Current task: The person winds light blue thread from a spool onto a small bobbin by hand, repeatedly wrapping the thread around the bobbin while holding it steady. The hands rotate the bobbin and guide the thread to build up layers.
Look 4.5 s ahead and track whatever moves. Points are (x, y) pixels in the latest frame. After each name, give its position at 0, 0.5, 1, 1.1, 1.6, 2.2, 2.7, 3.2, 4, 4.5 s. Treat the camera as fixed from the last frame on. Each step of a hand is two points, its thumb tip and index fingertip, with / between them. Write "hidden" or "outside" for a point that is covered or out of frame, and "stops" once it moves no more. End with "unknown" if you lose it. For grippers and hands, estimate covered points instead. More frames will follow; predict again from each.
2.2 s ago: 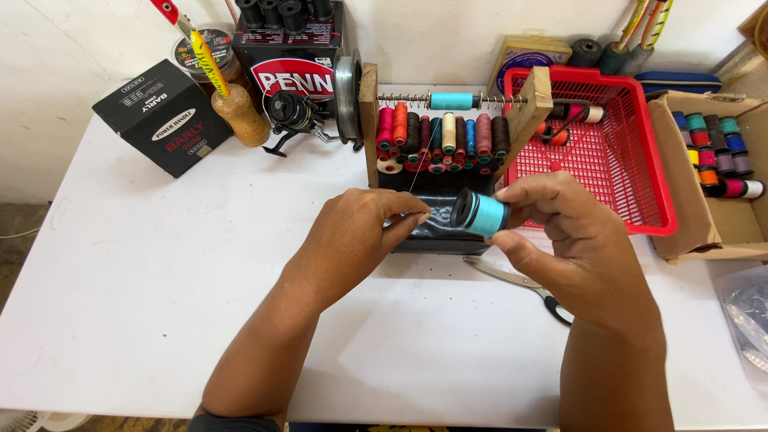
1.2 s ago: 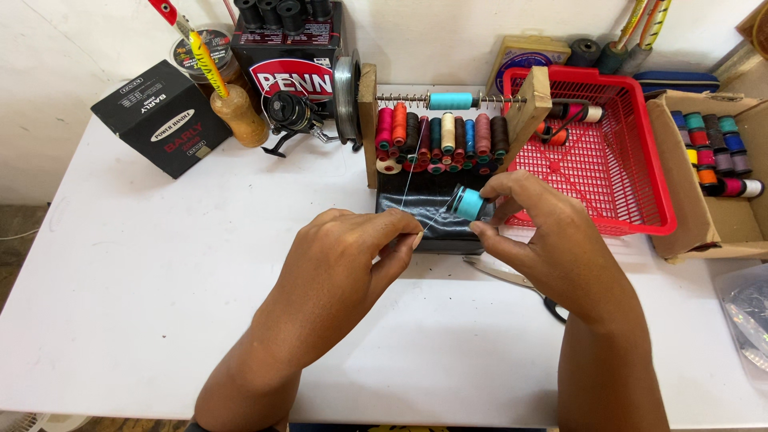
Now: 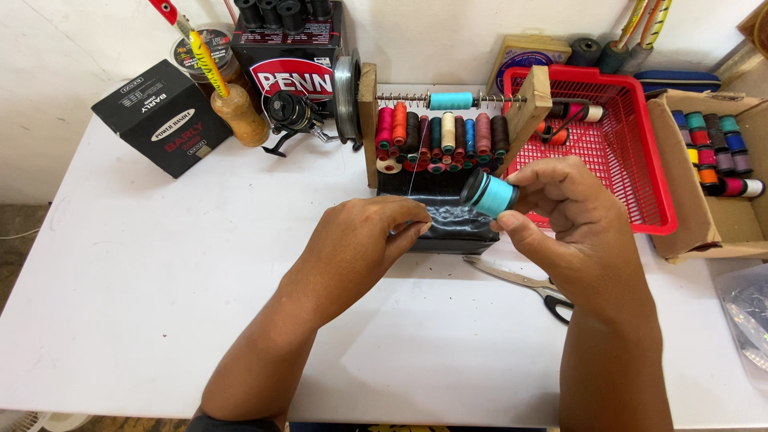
black bobbin with light blue thread: (490, 194) (476, 228) (446, 252) (451, 238) (470, 201) (490, 178) (507, 180) (482, 224) (459, 224) (473, 197)
left hand: (419, 226)/(424, 228) (420, 214)/(422, 217) (392, 194)/(392, 199) (392, 203)/(392, 207) (394, 242)/(399, 245) (400, 248)/(399, 250) (417, 232)/(418, 236) (415, 217)/(417, 224) (403, 230)/(409, 230) (412, 240)/(412, 245)
right hand: (502, 219)/(515, 183) (497, 252)/(494, 210) (460, 277)/(458, 250) (463, 265)/(466, 239) (476, 229)/(485, 200) (494, 204)/(510, 173) (523, 202)/(537, 170) (506, 248)/(504, 210) (470, 250)/(471, 226) (480, 225)/(489, 194)

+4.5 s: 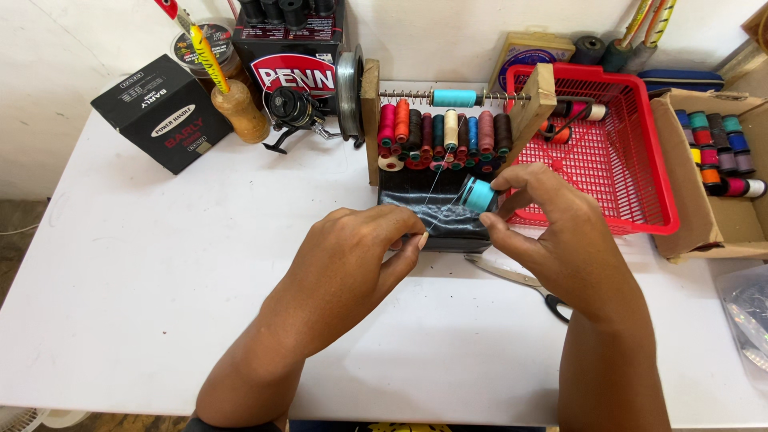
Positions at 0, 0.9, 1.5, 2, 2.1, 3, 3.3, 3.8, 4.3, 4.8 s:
black bobbin with light blue thread: (478, 196) (496, 190) (471, 230) (453, 248) (460, 231) (495, 180) (496, 190) (476, 221) (449, 256) (474, 203)
left hand: (416, 239)/(415, 244) (423, 229)/(423, 234) (421, 216)/(422, 218) (410, 208)/(410, 209) (411, 219)/(410, 223) (414, 235)/(411, 240) (419, 226)/(418, 230) (418, 214)/(419, 217) (410, 204)/(412, 208) (413, 235)/(418, 234)
right hand: (484, 225)/(493, 193) (507, 217)/(523, 180) (489, 256)/(490, 215) (467, 274)/(465, 246) (468, 259)/(472, 235) (501, 207)/(521, 178) (507, 219)/(524, 182) (496, 249)/(499, 206) (469, 282)/(465, 252) (478, 232)/(488, 204)

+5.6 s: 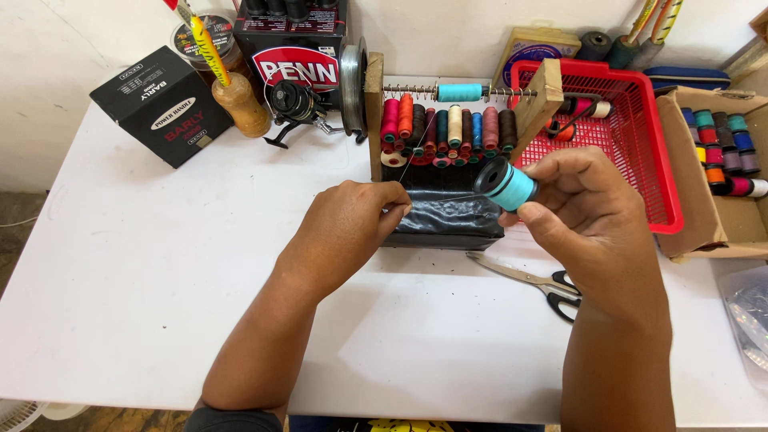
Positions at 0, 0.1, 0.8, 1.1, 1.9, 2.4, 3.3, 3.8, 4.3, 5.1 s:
black bobbin with light blue thread: (506, 185) (504, 191) (452, 282) (450, 241) (502, 169) (501, 181) (471, 241) (454, 250) (472, 210) (476, 195)
left hand: (401, 206)/(400, 216) (402, 205)/(401, 216) (398, 181)/(399, 189) (391, 190)/(398, 188) (405, 227)/(405, 230) (408, 213)/(412, 220) (414, 200)/(418, 201) (406, 195)/(407, 200) (412, 223)/(416, 219) (404, 211)/(406, 209)
right hand: (524, 208)/(533, 178) (522, 214)/(532, 184) (476, 297)/(462, 267) (461, 268)/(460, 242) (501, 197)/(526, 170) (516, 205)/(531, 178) (495, 265)/(489, 227) (470, 275)/(470, 248) (478, 240)/(483, 215) (485, 223)/(483, 197)

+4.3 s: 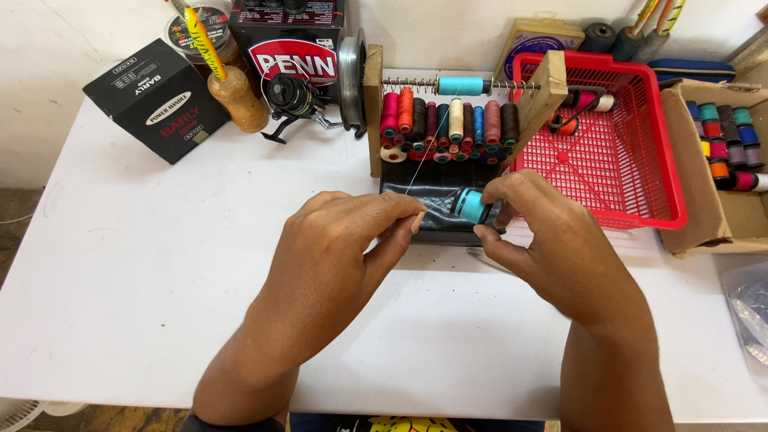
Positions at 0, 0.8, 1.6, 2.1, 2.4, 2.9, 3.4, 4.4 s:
black bobbin with light blue thread: (474, 206) (478, 191) (513, 157) (510, 160) (502, 171) (486, 194) (459, 245) (478, 189)
left hand: (413, 221)/(417, 217) (405, 208)/(407, 206) (423, 229)/(420, 236) (433, 227)/(432, 232) (433, 217)/(434, 219) (436, 202)/(438, 203) (416, 188)/(417, 189) (415, 221)/(415, 220)
right hand: (480, 238)/(486, 211) (487, 220)/(486, 193) (514, 193)/(534, 148) (522, 171)/(527, 144) (524, 174)/(518, 157) (512, 200)/(502, 182) (475, 264)/(463, 234) (490, 215)/(489, 187)

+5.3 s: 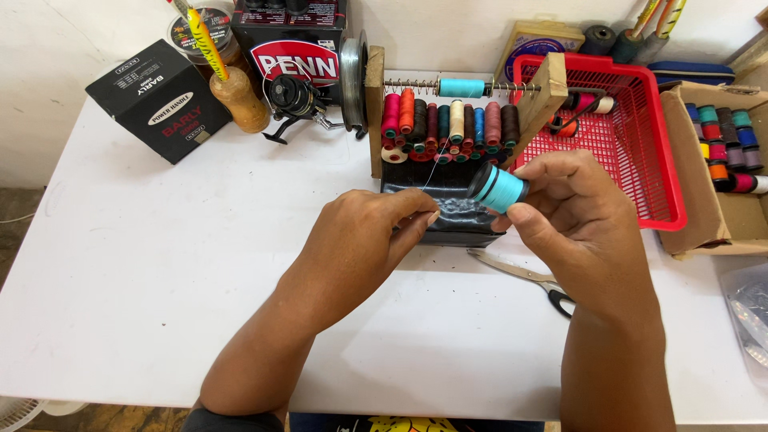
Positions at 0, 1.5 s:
black bobbin with light blue thread: (498, 188) (453, 239)
left hand: (427, 216)/(430, 218) (414, 192)/(413, 198)
right hand: (513, 209)/(523, 179) (468, 265)/(463, 238)

